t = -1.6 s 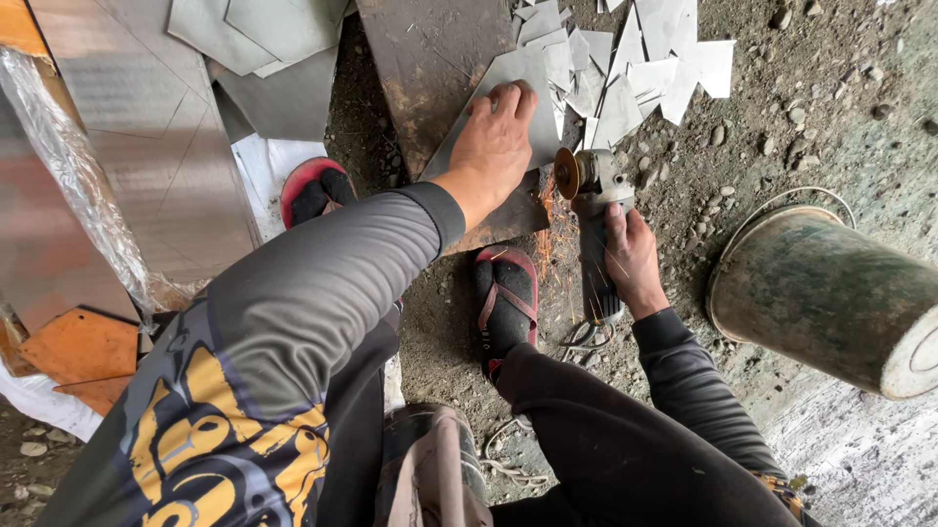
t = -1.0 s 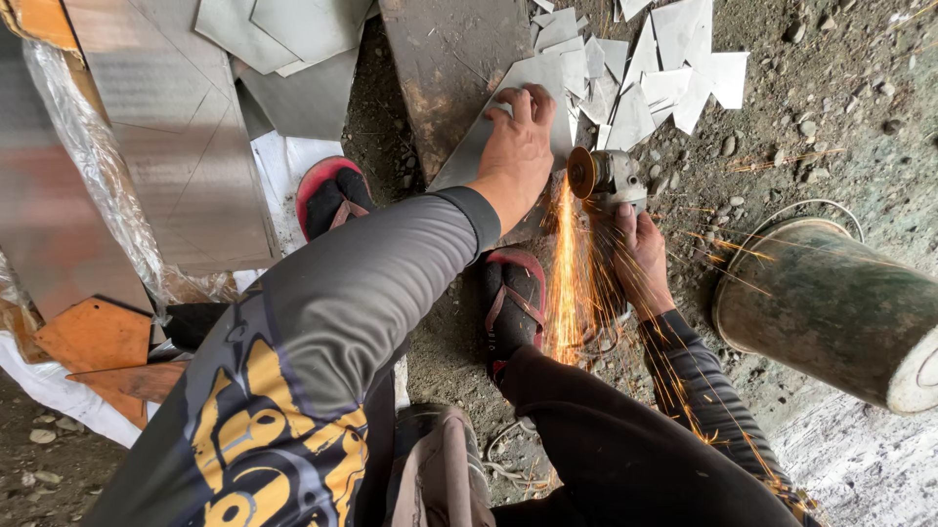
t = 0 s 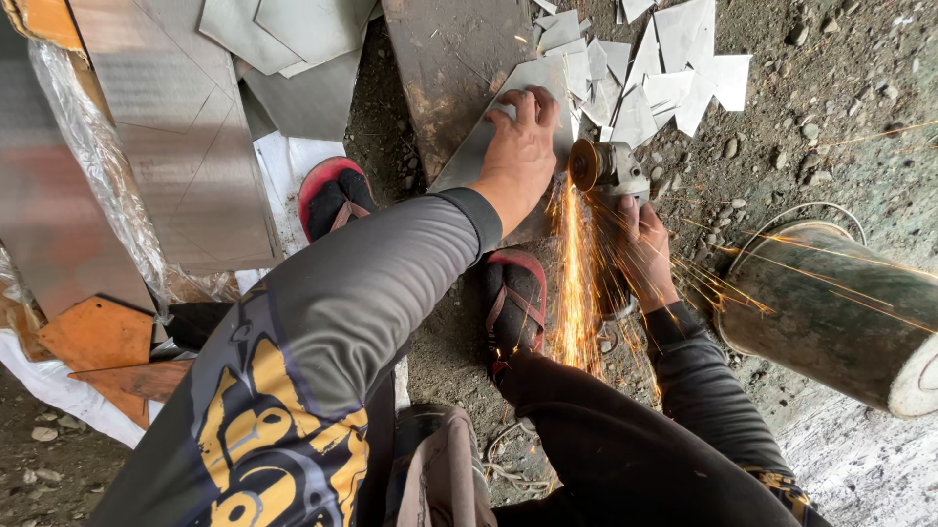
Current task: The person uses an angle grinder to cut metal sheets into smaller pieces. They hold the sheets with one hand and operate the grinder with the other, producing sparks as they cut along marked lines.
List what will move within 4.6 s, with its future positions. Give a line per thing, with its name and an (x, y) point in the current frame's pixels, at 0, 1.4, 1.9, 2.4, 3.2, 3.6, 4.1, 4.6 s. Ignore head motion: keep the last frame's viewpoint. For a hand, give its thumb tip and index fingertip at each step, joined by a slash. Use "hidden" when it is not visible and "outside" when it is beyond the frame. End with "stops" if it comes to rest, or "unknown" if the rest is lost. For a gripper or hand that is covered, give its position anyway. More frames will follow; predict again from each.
angle grinder: (610, 209) (609, 187) (610, 176) (612, 168) (612, 204) (612, 217) stops
right hand: (630, 200)/(625, 207) (630, 177)/(624, 184) (631, 167)/(624, 173) (630, 159)/(619, 167) (632, 198)/(630, 201) (629, 209)/(619, 221) (629, 212)/(619, 226) (626, 210)/(615, 219)

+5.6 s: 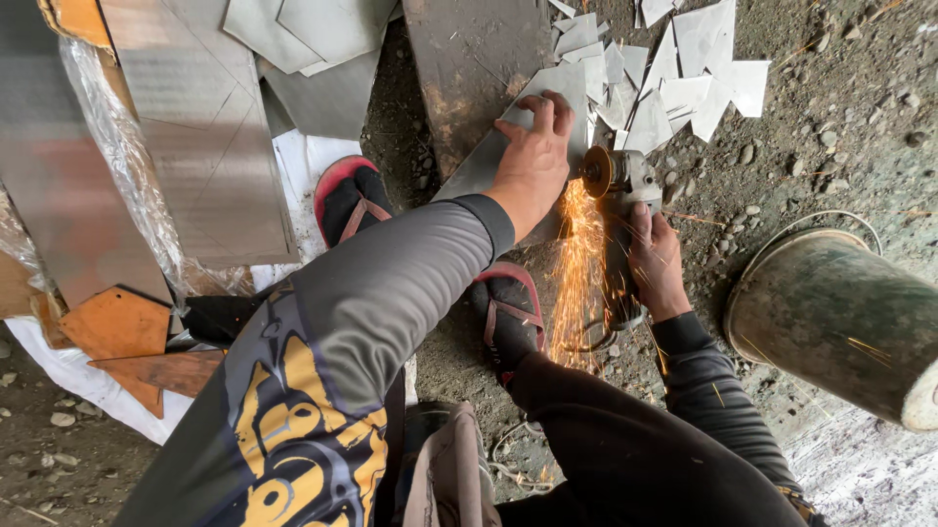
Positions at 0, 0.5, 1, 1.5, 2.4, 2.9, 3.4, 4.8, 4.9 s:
angle grinder: (621, 215) (622, 214) (622, 211) (621, 209) (622, 204) (622, 198) (621, 195) (618, 188) (621, 186)
right hand: (641, 205)/(629, 217) (640, 203)/(629, 221) (642, 200)/(630, 209) (640, 198)/(631, 215) (639, 192)/(629, 211) (639, 188)/(628, 204) (639, 183)/(625, 192) (635, 177)/(626, 201) (639, 176)/(628, 191)

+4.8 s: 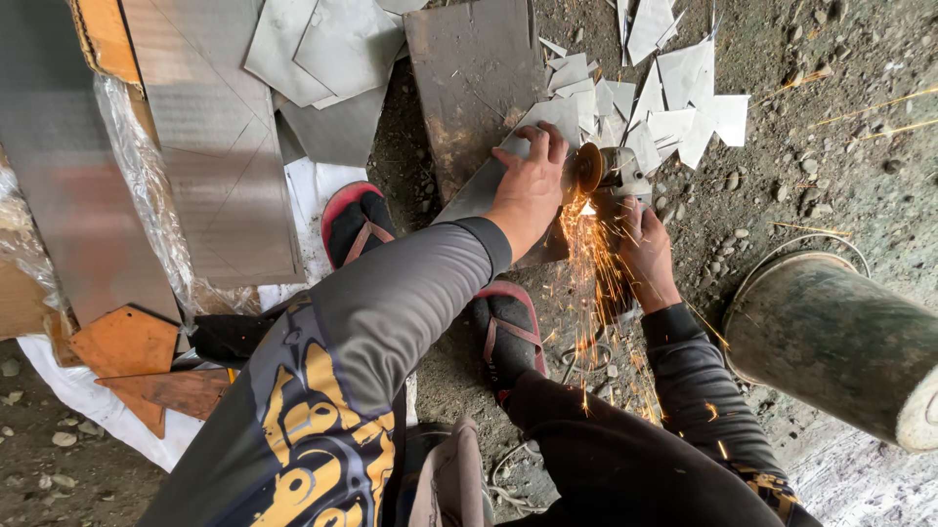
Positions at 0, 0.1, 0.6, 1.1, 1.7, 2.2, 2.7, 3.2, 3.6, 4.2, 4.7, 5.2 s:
angle grinder: (614, 209) (616, 208) (615, 205) (612, 206) (613, 210) (643, 240) (614, 274) (613, 269) (615, 264) (617, 253) (616, 248) (616, 242)
pointed grey metal sheet piece: (529, 155) (530, 155) (528, 159) (526, 157) (529, 157) (530, 179) (523, 182) (521, 183) (523, 182) stops
left hand: (540, 180)/(536, 150) (540, 179)/(536, 149) (540, 181)/(537, 146) (541, 179)/(539, 145) (540, 177)/(543, 143) (534, 216)/(574, 183) (518, 203)/(554, 197) (543, 205)/(547, 200) (542, 204)/(550, 198) (535, 205)/(534, 197) stops
right hand: (629, 199)/(622, 222) (633, 199)/(624, 212) (630, 194)/(621, 215) (631, 193)/(618, 208) (631, 190)/(616, 214) (678, 229)/(643, 235) (635, 264)/(626, 265) (629, 259)/(622, 258) (632, 254)/(626, 256) (636, 245)/(627, 252) (635, 238)/(637, 237) (634, 231)/(639, 234)

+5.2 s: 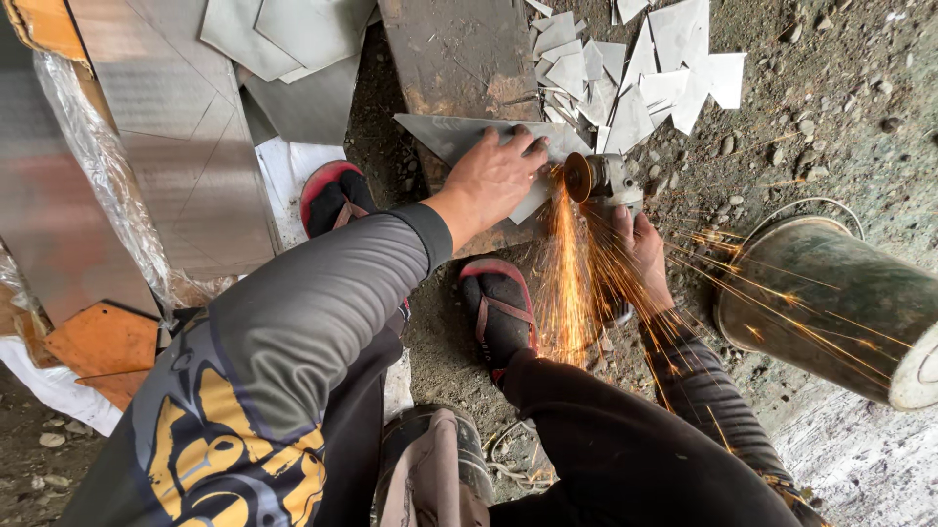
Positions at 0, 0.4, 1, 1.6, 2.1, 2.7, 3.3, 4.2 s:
angle grinder: (604, 220) (603, 213) (606, 201) (606, 193) (607, 186) (605, 179) (606, 186) (611, 233)
right hand: (621, 207)/(627, 210) (620, 201)/(613, 209) (623, 191)/(621, 200) (622, 182)/(616, 194) (623, 175)/(616, 190) (623, 165)/(619, 179) (621, 173)/(613, 188) (625, 219)/(623, 226)

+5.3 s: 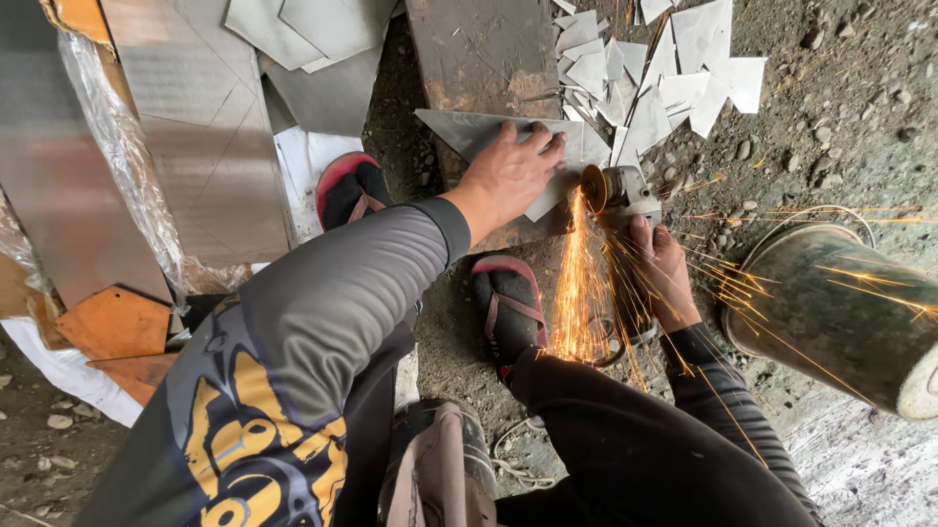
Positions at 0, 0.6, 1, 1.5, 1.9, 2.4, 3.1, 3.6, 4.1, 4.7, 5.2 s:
angle grinder: (621, 231) (620, 229) (621, 229) (622, 226) (624, 222) (624, 220) (622, 219) (622, 209) stops
right hand: (640, 221)/(637, 232) (638, 217)/(632, 229) (639, 216)/(634, 228) (638, 212)/(632, 222) (639, 211)/(634, 224) (640, 208)/(635, 215) (640, 207)/(638, 220) (639, 198)/(633, 212) (640, 199)/(635, 215) (641, 194)/(629, 206) (638, 193)/(631, 207)

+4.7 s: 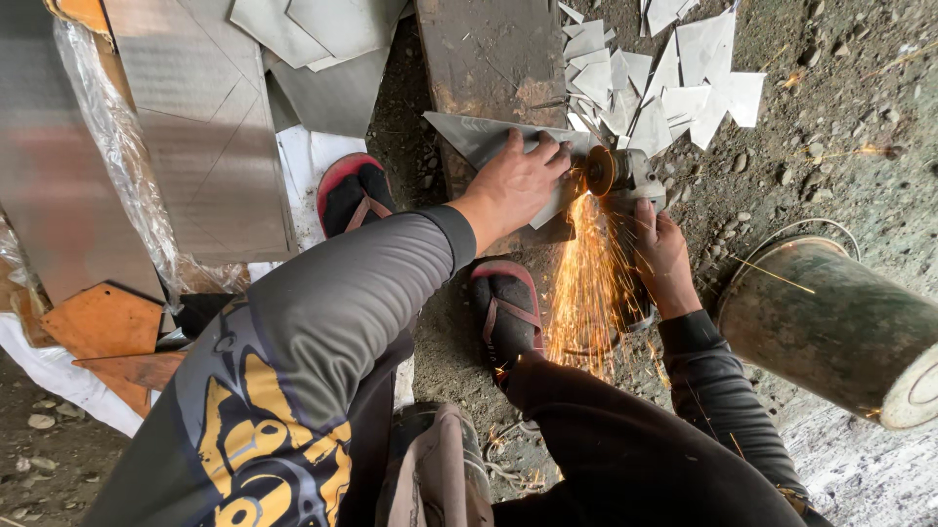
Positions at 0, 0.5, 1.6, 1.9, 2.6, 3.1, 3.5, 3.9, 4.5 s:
angle grinder: (626, 215) (624, 212) (622, 204) (622, 203) (620, 200) stops
right hand: (645, 201)/(631, 212) (642, 200)/(633, 214) (640, 189)/(631, 209) (642, 191)/(630, 210) (640, 183)/(641, 196) (641, 178)/(634, 189) (641, 176)/(630, 194) (639, 176)/(629, 205) (636, 181)/(624, 197)

